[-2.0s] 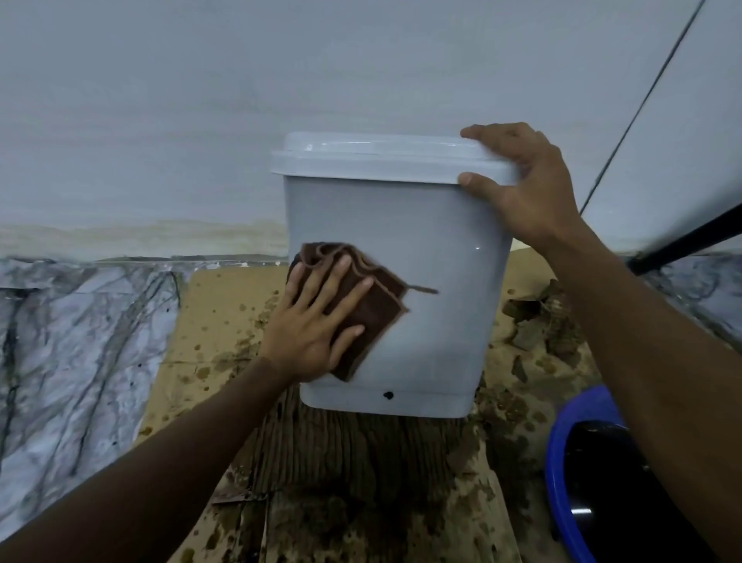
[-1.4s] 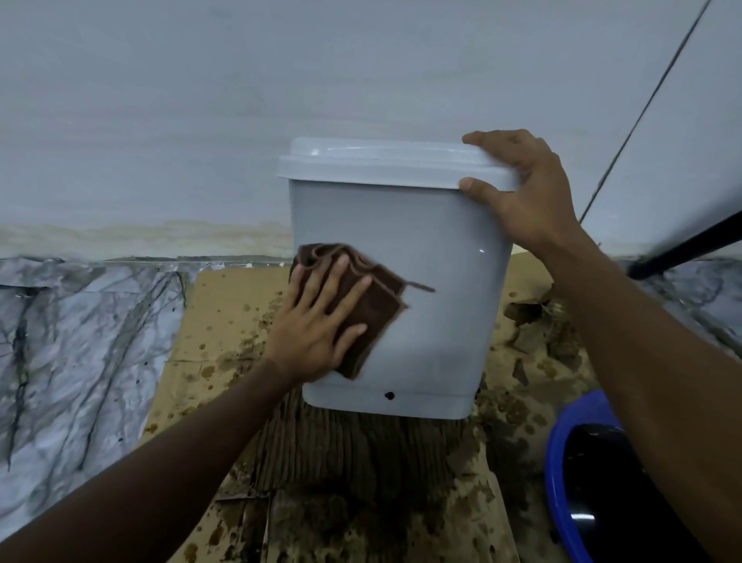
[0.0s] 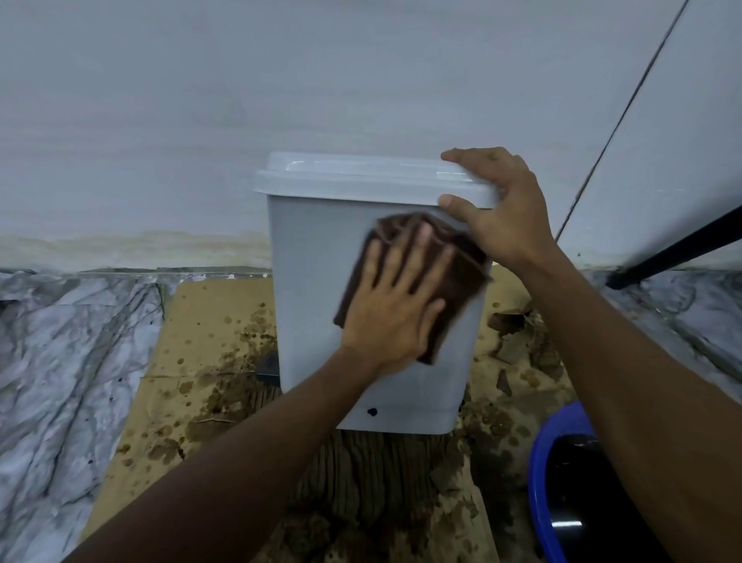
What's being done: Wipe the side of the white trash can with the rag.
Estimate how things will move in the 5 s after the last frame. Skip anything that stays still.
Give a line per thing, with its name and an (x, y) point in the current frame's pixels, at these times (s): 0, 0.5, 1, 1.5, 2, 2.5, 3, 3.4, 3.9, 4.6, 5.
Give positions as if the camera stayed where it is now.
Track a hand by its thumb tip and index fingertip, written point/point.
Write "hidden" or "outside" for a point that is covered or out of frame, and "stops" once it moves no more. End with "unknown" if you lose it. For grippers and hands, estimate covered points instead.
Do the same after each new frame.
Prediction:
white pedal trash can with lid: (376, 291) (378, 293) (378, 296) (378, 308) (379, 343) (379, 364) (392, 371) (393, 374) (392, 376) (382, 393) (388, 395)
brown rag: (415, 282) (353, 274) (389, 356) (329, 265) (281, 334) (168, 363) (164, 275) (230, 290) (162, 322) (233, 344) (174, 270)
left hand: (441, 297)/(444, 246) (387, 277)/(371, 225) (405, 367)/(423, 326) (315, 272)/(336, 232) (219, 308)/(223, 280) (254, 371)/(191, 317) (207, 303)/(197, 249) (278, 334)/(248, 268) (229, 351)/(151, 304) (291, 325)/(182, 329) (227, 280)/(196, 236)
right hand: (442, 196)/(443, 155) (443, 196)/(445, 156) (442, 199)/(446, 158) (444, 208)/(449, 164) (448, 230)/(459, 227) (415, 260)/(419, 202) (402, 269)/(415, 212) (404, 265)/(416, 215) (412, 257)/(419, 211) (409, 299)/(439, 282) (414, 303)/(441, 229)

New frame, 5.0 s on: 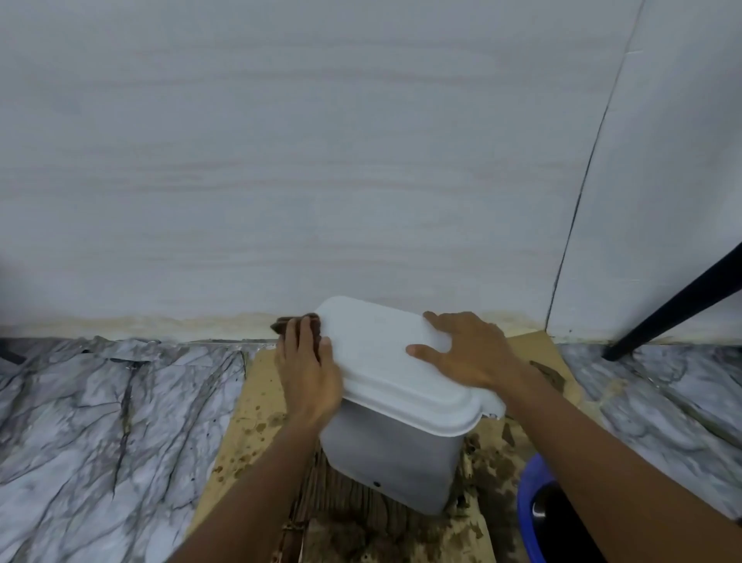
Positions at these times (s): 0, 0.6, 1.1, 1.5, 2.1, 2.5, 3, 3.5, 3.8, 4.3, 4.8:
white pedal trash can with lid: (399, 397) (384, 397) (385, 387) (383, 384) (386, 391) (403, 404) (393, 396) (392, 386) (387, 389) (381, 346) (390, 343)
brown rag: (299, 330) (293, 352) (304, 336) (350, 304) (305, 357) (323, 376) (322, 377) (339, 381) (342, 377) (356, 292) (390, 320)
left hand: (323, 334)/(307, 315) (313, 329)/(304, 314) (324, 344)/(323, 323) (355, 308)/(363, 296) (347, 324)/(331, 351) (364, 340)/(359, 344) (359, 331)/(351, 346) (348, 330)/(350, 349) (341, 339)/(344, 328) (370, 308)/(348, 271) (410, 338)/(405, 303)
right hand: (409, 345)/(428, 311) (426, 377)/(460, 324) (427, 344)/(441, 311) (395, 436)/(381, 363) (444, 374)/(416, 337) (430, 370)/(480, 334) (408, 363)/(436, 337) (412, 342)/(427, 312) (400, 425)/(388, 344) (387, 284)/(396, 260) (402, 270)/(411, 252)

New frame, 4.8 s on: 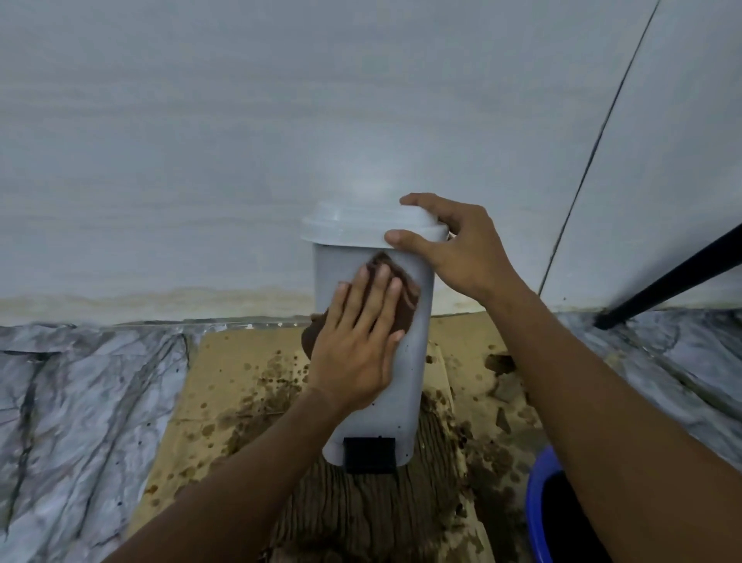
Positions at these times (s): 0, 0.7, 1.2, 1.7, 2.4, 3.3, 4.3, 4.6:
brown rag: (371, 302) (339, 287) (377, 357) (357, 420) (389, 301) (384, 411) (373, 407) (366, 398)
left hand: (399, 326)/(393, 278) (358, 307)/(326, 262) (392, 370)/(405, 326) (348, 431)/(377, 400) (403, 328)/(404, 280) (401, 446)/(390, 437) (394, 436)/(392, 414) (388, 431)/(396, 415)
right hand: (390, 231)/(400, 205) (381, 235)/(391, 205) (384, 235)/(394, 206) (379, 237)/(391, 205) stops

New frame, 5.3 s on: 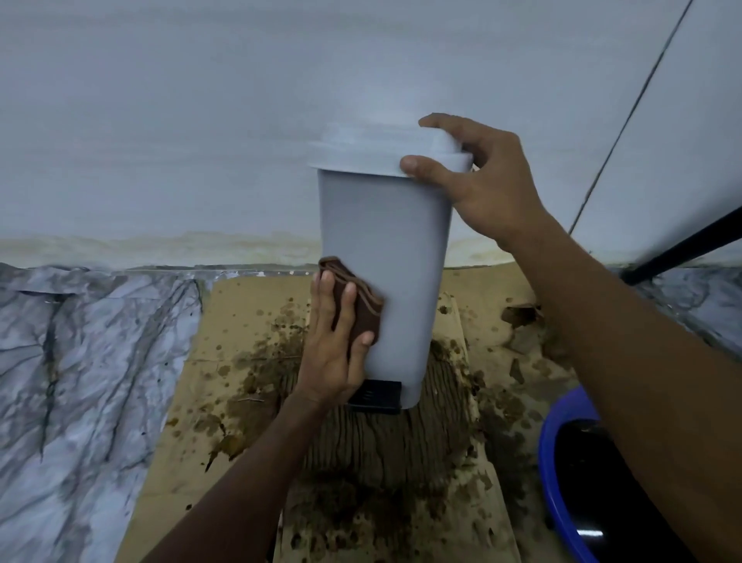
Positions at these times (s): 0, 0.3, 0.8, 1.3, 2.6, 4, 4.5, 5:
white pedal trash can with lid: (384, 265) (384, 263) (386, 260) (383, 261) (382, 275) (368, 316) (359, 332) (356, 317)
brown rag: (352, 302) (344, 325) (339, 302) (381, 305) (340, 309) (262, 224) (335, 233) (340, 180)
left hand: (364, 322)/(344, 276) (352, 349)/(330, 303) (346, 317)/(318, 271) (386, 342)/(398, 298) (336, 304)/(313, 289) (255, 228)/(271, 201) (343, 234)/(337, 201) (358, 185)/(335, 157)
right hand: (408, 156)/(422, 128) (412, 158)/(425, 129) (409, 154)/(423, 126) (408, 156)/(422, 127) (404, 169)/(418, 134) (380, 280)/(406, 244) (335, 344)/(389, 238) (366, 408)/(377, 243)

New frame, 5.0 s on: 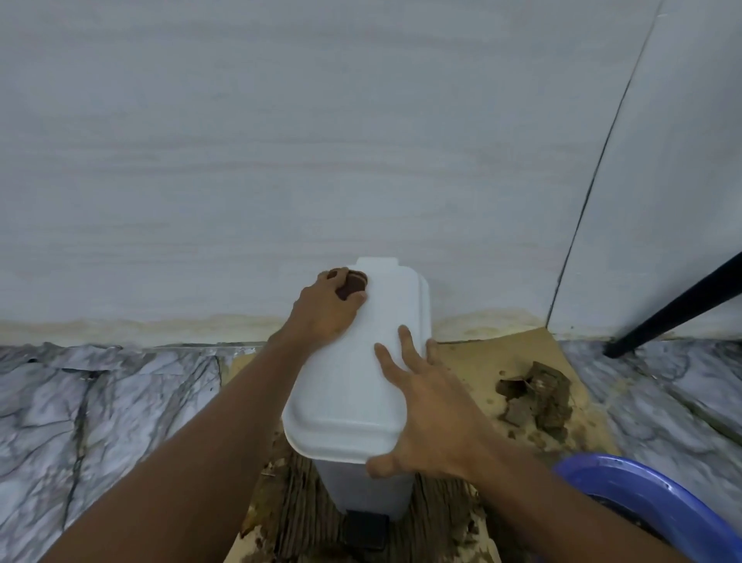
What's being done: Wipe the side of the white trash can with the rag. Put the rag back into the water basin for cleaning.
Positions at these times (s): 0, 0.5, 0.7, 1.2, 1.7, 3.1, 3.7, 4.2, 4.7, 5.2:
white pedal trash can with lid: (361, 395) (365, 407) (363, 407) (368, 400) (376, 393) (379, 387) (373, 363) (373, 386) (374, 400) (375, 389)
brown rag: (348, 284) (303, 326) (314, 315) (285, 299) (285, 313) (299, 337) (344, 293) (398, 342) (403, 432) (455, 430)
left hand: (362, 289)/(345, 266) (326, 322)/(304, 301) (323, 304)/(326, 296) (298, 288)/(287, 276) (315, 314)/(291, 297) (312, 336)/(300, 318) (355, 291)/(349, 281) (410, 365)/(402, 315) (433, 403)/(449, 396) (480, 467)/(461, 390)
right hand: (368, 471)/(376, 337) (419, 467)/(391, 349) (368, 420)/(395, 340) (402, 410)/(409, 329) (423, 361)/(438, 311) (426, 384)/(428, 324) (412, 313)/(429, 278) (441, 367)/(446, 324) (442, 435)/(422, 359) (466, 384)/(476, 381)

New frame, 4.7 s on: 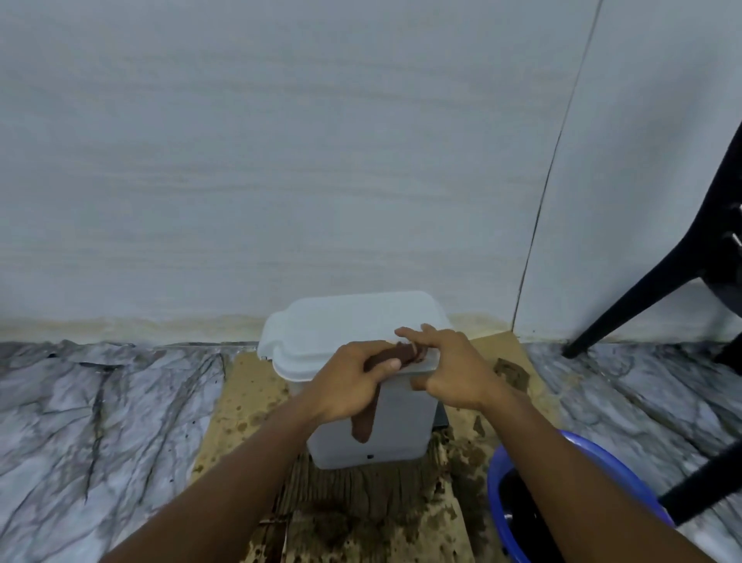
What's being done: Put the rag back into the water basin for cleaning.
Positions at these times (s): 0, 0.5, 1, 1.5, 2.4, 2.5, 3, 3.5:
brown rag: (377, 377) (411, 372) (435, 376) (443, 391) (548, 560) outside outside outside
left hand: (398, 356)/(410, 353) (427, 393)/(417, 348) (421, 390)/(421, 355) (431, 383)/(431, 378) (513, 553)/(526, 548) outside outside/(532, 544) (510, 562)/(522, 542)
right hand: (404, 380)/(392, 329) (420, 342)/(426, 338) (424, 347)/(429, 342) (461, 355)/(443, 357) outside/(592, 545) outside/(587, 555) outside outside

